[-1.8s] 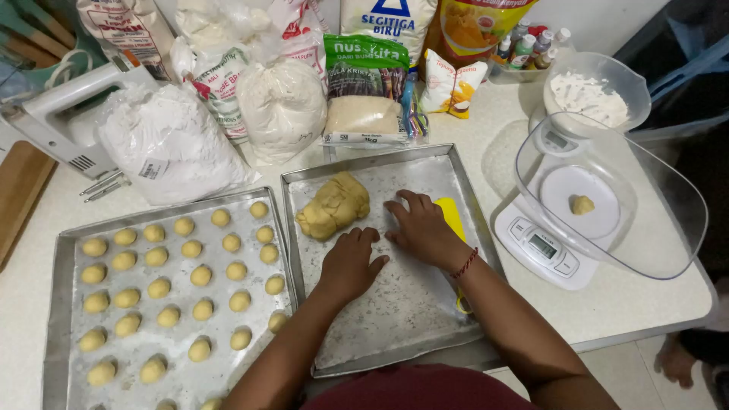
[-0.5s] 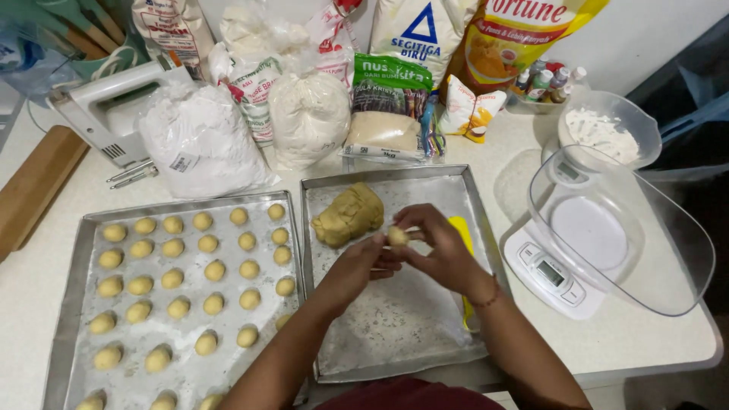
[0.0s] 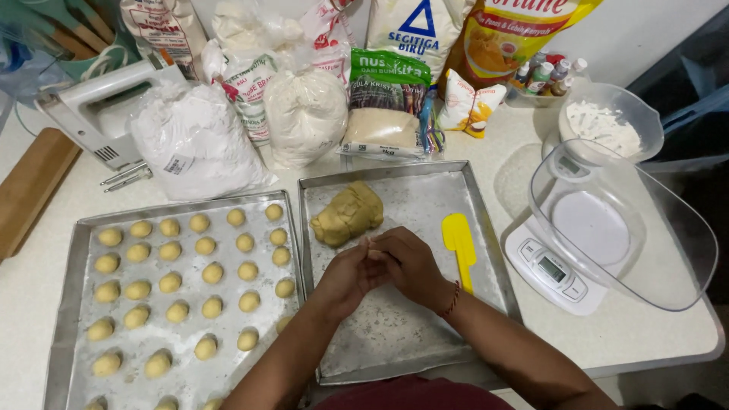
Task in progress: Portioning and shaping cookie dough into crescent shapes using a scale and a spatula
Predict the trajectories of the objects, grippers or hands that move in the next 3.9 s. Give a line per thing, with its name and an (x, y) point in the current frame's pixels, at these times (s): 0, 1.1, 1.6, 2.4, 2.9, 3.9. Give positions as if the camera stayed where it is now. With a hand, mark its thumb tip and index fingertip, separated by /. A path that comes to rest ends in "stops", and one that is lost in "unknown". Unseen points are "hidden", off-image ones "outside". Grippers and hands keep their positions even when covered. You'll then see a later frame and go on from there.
left hand: (365, 236)/(380, 251) (361, 234)/(384, 250) (370, 237)/(389, 255) (360, 237)/(378, 256) (381, 247)/(393, 245) (375, 241)/(385, 248)
right hand: (376, 252)/(372, 249) (383, 248)/(378, 241) (367, 260)/(374, 249) (381, 253)/(373, 251) (370, 266)/(381, 252) (369, 257)/(373, 245)

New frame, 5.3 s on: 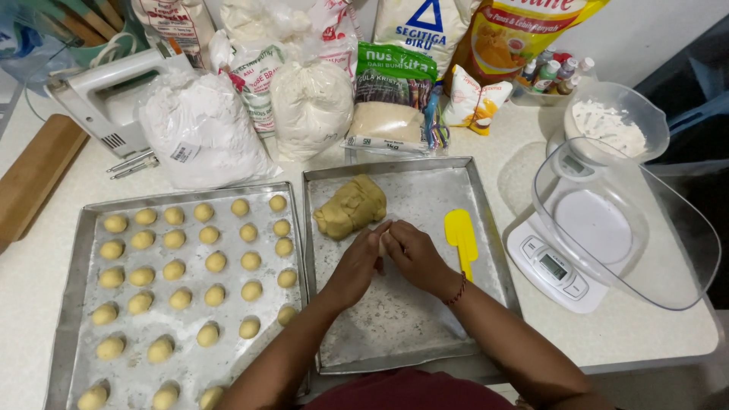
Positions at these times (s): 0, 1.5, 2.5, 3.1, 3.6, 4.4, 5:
small dough ball: hidden hidden (382, 236) (373, 240) (388, 250) (376, 244) (381, 252)
left hand: (372, 228)/(388, 220) (391, 241)/(390, 228) (381, 235)/(385, 226) (380, 239)/(381, 234) (381, 231)/(396, 252) (373, 234)/(383, 248) (374, 232)/(388, 249)
right hand: (383, 231)/(393, 253) (387, 227)/(398, 247) (399, 219)/(397, 225) (379, 245)/(390, 231) (387, 236)/(395, 249) (376, 240)/(374, 220) (384, 234)/(384, 236)

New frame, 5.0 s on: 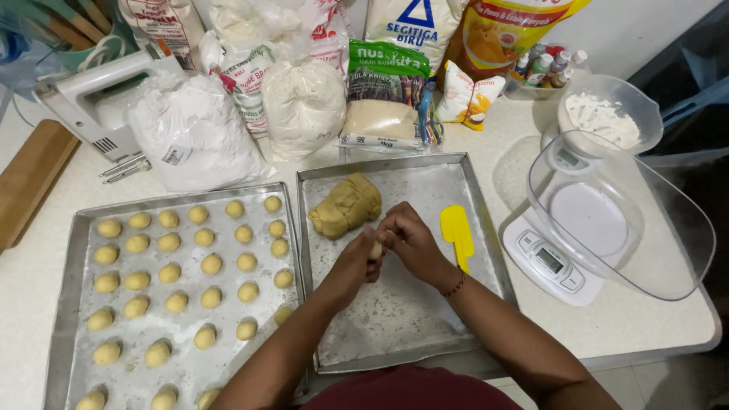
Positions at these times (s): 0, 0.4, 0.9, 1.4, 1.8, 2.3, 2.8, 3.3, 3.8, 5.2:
small dough ball: (376, 249) (366, 241) (378, 240) (379, 240) (380, 239) (381, 245) (378, 237) (379, 239) (375, 236) (376, 234)
left hand: (368, 230)/(383, 247) (356, 222)/(378, 241) (366, 231)/(374, 212) (380, 234)/(385, 226) (372, 228)/(380, 229) (375, 232)/(378, 234) (381, 235)/(381, 231) (377, 233)/(377, 232) (384, 235)/(384, 226) (374, 231)/(378, 227)
right hand: (378, 232)/(379, 234) (390, 215)/(390, 227) (379, 225)/(387, 241) (380, 229)/(392, 244) (388, 225)/(390, 241) (381, 227)/(389, 246) (381, 227)/(393, 243) (382, 225)/(389, 244) (381, 226)/(390, 244) (378, 235)/(387, 247)

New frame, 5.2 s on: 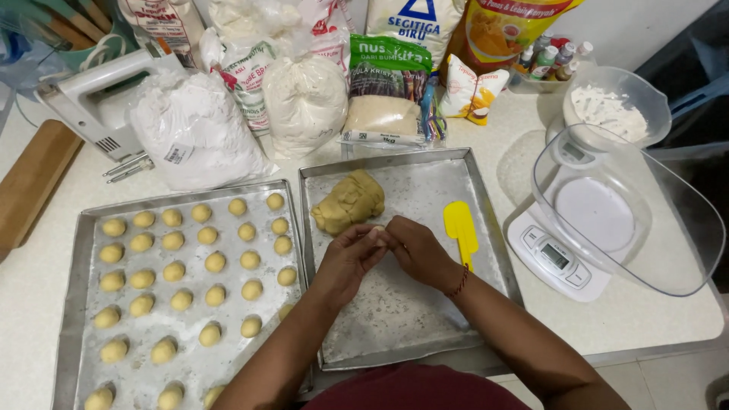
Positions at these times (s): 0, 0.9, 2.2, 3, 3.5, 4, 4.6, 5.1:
small dough ball: (379, 232) (381, 233) (380, 239) (375, 231) (375, 234) (373, 237) (367, 240) (364, 244)
left hand: (377, 230)/(381, 226) (385, 234)/(384, 221) (376, 231)/(381, 226) (377, 232)/(376, 220) (387, 239)/(380, 220) (376, 235)/(379, 227) (378, 239)/(360, 221) (372, 242)/(361, 225)
right hand: (381, 234)/(390, 246) (386, 225)/(396, 242) (386, 226)/(392, 244) (396, 217)/(394, 223) (383, 228)/(383, 229) (381, 236)/(376, 229) (380, 241)/(379, 238) (404, 220)/(400, 227)

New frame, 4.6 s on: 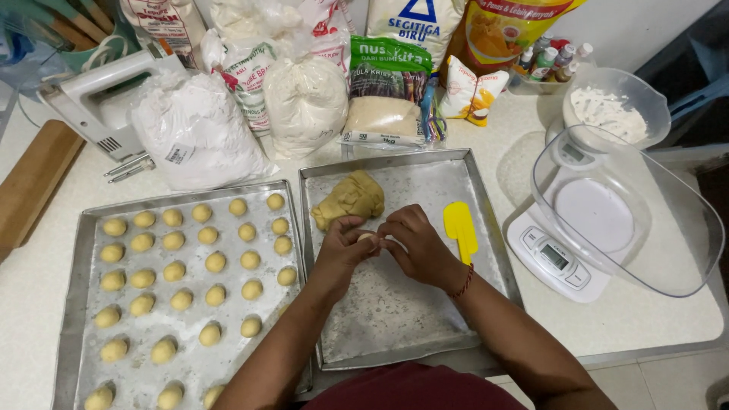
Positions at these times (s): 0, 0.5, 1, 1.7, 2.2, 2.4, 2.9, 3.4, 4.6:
small dough ball: (367, 239) (364, 243) (363, 240) (363, 236) (378, 267) hidden hidden hidden (254, 318)
left hand: (377, 238)/(359, 220) (371, 241)/(361, 224) (375, 239)/(380, 229) (345, 215)/(376, 214) (341, 205)/(397, 220) (324, 211)/(374, 192) (350, 213)/(399, 206) (327, 220)/(361, 198) (262, 331)/(266, 301)
right hand: (379, 240)/(378, 237) (403, 219)/(400, 226) (377, 193)/(378, 187) (367, 251)/(363, 226) (374, 239)/(366, 195) (342, 293)/(326, 227) (368, 247)/(367, 188) (344, 312)/(327, 249) (413, 232)/(409, 222)

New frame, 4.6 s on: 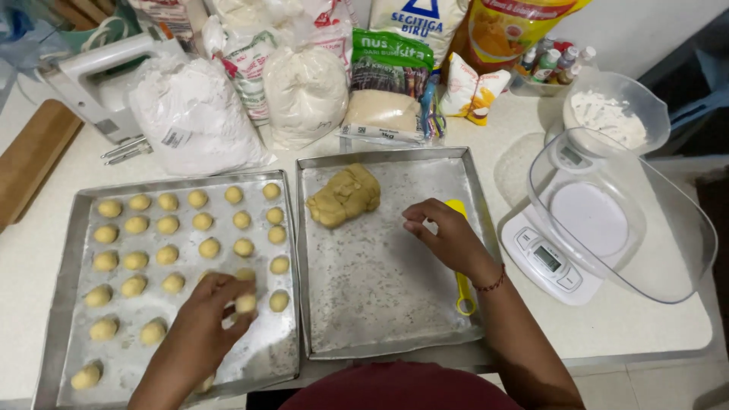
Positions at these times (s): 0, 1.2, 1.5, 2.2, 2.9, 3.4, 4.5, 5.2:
small dough ball: (245, 303) (237, 364) (237, 364) (237, 364) (237, 364) hidden hidden hidden
large lump of cookie dough: (343, 195) (343, 195) (353, 189) (385, 239) (385, 281) (390, 279) (384, 282) (400, 274)
yellow spatula: (459, 241) (459, 241) (459, 241) (459, 241) (459, 241) (459, 241) (457, 231) (468, 219)
left hand: (252, 317)/(258, 287) (288, 303)/(289, 260) (383, 228)/(360, 159) (406, 263)/(397, 220) (304, 207)/(310, 204) (391, 297)/(399, 287) (431, 289)/(414, 256) (422, 298)/(411, 251)
right hand: (407, 226)/(404, 216) (418, 238)/(417, 216) (401, 221)/(402, 206) (409, 208)/(406, 203) (406, 211)/(407, 207) (409, 213)/(406, 211) (450, 254)/(458, 239) (461, 240)/(460, 231)

